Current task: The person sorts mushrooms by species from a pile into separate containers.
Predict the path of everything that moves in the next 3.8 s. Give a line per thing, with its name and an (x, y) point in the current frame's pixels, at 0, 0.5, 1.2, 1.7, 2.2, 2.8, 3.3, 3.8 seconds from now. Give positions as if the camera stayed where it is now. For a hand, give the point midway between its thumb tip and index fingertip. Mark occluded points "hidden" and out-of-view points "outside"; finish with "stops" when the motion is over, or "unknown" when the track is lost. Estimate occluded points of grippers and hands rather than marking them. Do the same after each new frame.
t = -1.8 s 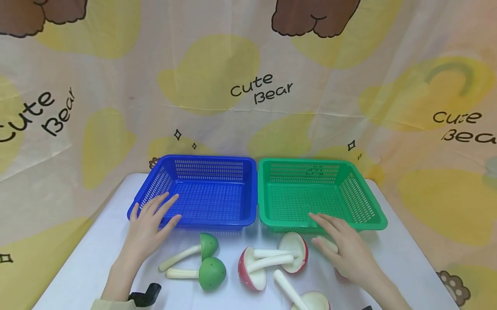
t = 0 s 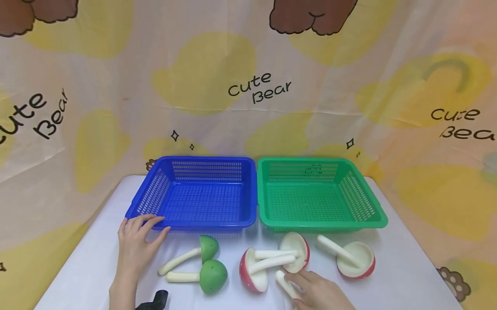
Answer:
red toy mushroom with white stem: (294, 294) (293, 297) (296, 296) (295, 288) (287, 270) (267, 239) (242, 214) (230, 201)
right hand: (287, 291) (283, 295) (284, 290) (282, 276) (273, 251) (253, 219) (228, 196) (216, 184)

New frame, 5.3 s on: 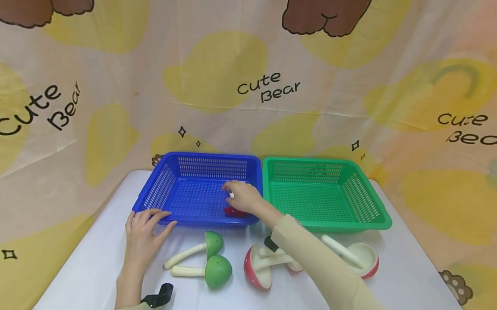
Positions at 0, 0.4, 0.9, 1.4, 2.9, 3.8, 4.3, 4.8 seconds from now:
red toy mushroom with white stem: (262, 264) (262, 264) (262, 264) (262, 264) (261, 269) (249, 235) (227, 203) (207, 190)
right hand: (221, 195) (233, 199) (251, 231) (260, 254) (266, 266) (256, 235) (235, 203) (214, 192)

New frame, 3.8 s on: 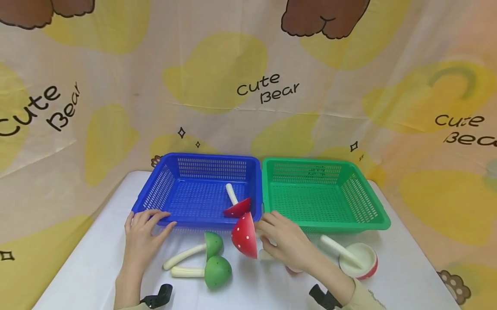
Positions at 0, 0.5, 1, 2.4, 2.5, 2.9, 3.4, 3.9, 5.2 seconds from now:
red toy mushroom with white stem: (249, 235) (227, 203) (207, 190) (197, 203) (196, 203) (196, 204) (186, 206) stops
right hand: (256, 235) (235, 204) (214, 193) (199, 207) (200, 207) (200, 208) (211, 200) (229, 204) (268, 236)

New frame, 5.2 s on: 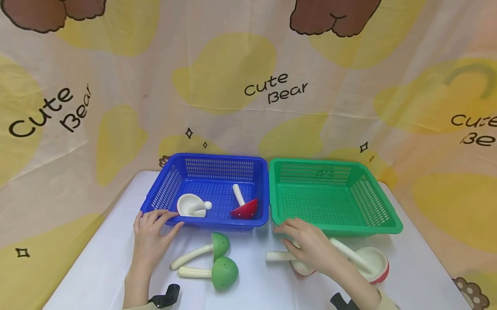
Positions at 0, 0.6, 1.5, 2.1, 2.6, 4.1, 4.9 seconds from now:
red toy mushroom with white stem: (296, 257) (296, 258) (296, 257) (292, 255) (287, 250) (247, 197) (223, 193)
right hand: (276, 238) (286, 252) (286, 255) (285, 253) (279, 246) (240, 190) (217, 182)

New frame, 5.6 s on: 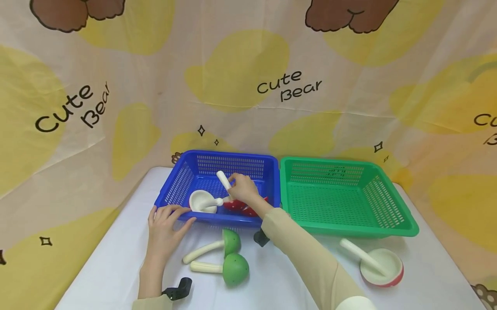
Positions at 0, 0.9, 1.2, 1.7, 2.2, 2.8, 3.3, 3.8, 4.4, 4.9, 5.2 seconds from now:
red toy mushroom with white stem: (377, 265) (377, 265) (377, 265) (377, 265) (377, 265) (377, 265) (379, 269) (375, 268) (372, 267) (363, 270) (350, 268)
right hand: (227, 186) (233, 184) (250, 187) (279, 199) (312, 217) (345, 238) (359, 250) (360, 252) (361, 255) (346, 255) (334, 250)

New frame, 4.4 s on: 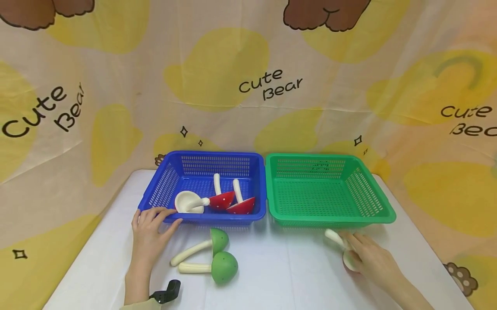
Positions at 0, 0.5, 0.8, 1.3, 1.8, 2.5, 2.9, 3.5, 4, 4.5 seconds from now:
red toy mushroom with white stem: (349, 254) (338, 257) (324, 254) (300, 227) (271, 198) (248, 182) (241, 179) (236, 178) (240, 178) (242, 175)
right hand: (344, 245) (330, 245) (319, 242) (295, 214) (265, 185) (237, 171) (229, 171) (226, 176) (230, 172) (244, 174)

